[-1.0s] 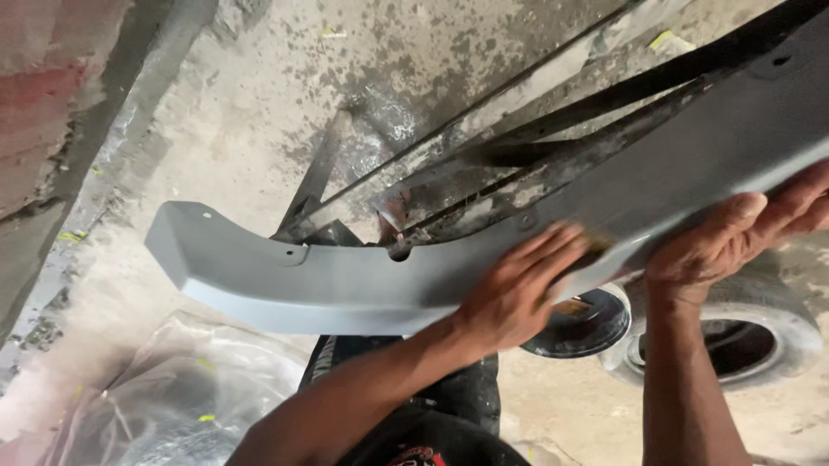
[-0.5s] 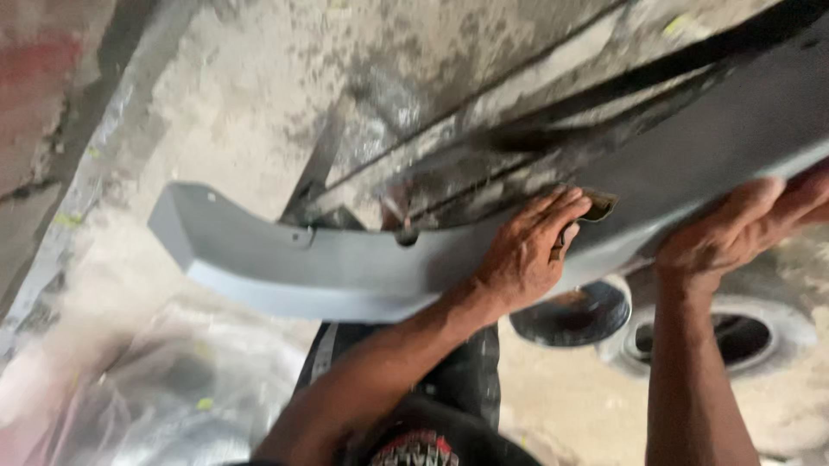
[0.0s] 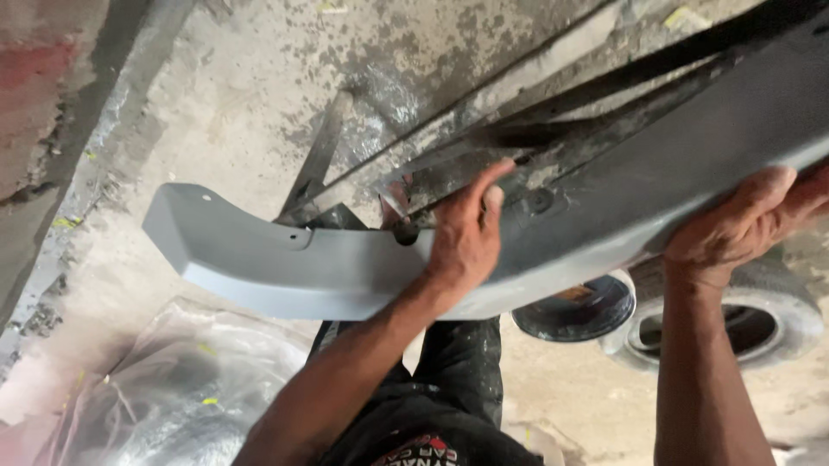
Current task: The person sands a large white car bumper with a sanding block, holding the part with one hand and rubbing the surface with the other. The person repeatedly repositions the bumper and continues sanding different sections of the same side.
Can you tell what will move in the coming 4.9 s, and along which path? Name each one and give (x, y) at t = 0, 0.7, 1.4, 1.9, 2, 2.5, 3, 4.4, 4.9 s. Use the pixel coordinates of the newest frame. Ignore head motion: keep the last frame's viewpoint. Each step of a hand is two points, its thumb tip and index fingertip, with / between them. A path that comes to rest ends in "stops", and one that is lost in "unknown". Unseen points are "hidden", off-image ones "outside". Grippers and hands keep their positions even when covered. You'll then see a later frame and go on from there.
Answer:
small folded sanding pad: (576, 193) (553, 182) (559, 190) (523, 215) (548, 206) (527, 205) (523, 206) (519, 211) (507, 202)
left hand: (518, 200)/(525, 179) (546, 207)/(545, 199) (548, 215)/(551, 204) (531, 224)/(543, 204) (532, 223)/(544, 206) (511, 209)/(524, 194) (530, 208)/(537, 200) (517, 200)/(526, 196) (504, 212)/(508, 203)
right hand: (772, 186)/outside (762, 186)/(815, 153) (768, 187)/outside (771, 189)/outside (772, 189)/(827, 154) (770, 188)/(823, 151) (759, 205)/(762, 158) (764, 189)/(808, 147) (766, 188)/(766, 151)

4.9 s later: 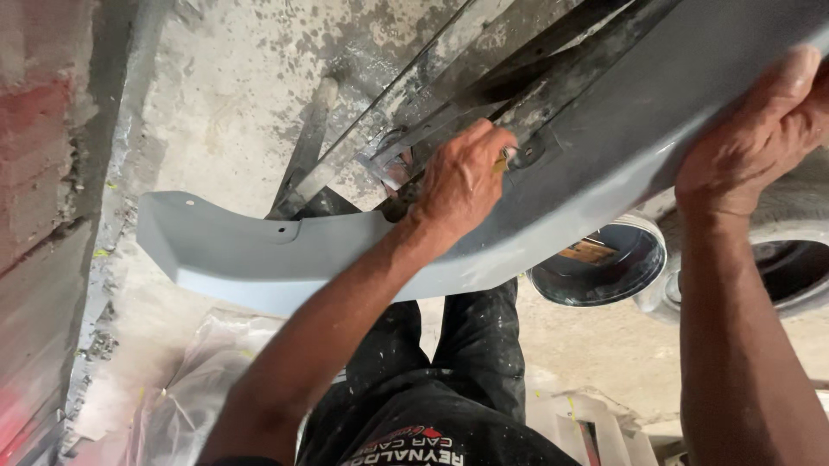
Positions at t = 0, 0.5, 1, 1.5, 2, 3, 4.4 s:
gray car bumper: (557, 192) (556, 190) (557, 191) (556, 189) (552, 190) (543, 193) (577, 177)
small folded sanding pad: (501, 158) (507, 190) (498, 174) (496, 208) (449, 241) (454, 210) (614, 116)
left hand: (500, 169)/(503, 159) (497, 180)/(506, 169) (490, 185)/(500, 173) (481, 239)/(492, 203) (465, 260)/(481, 223) (442, 239)/(456, 210) (628, 131)/(646, 85)
right hand: (796, 82)/(792, 41) (787, 88)/(779, 47) (790, 82)/(805, 36) (794, 88)/(761, 61) (771, 100)/(734, 66) (737, 100)/(733, 74) (757, 75)/outside

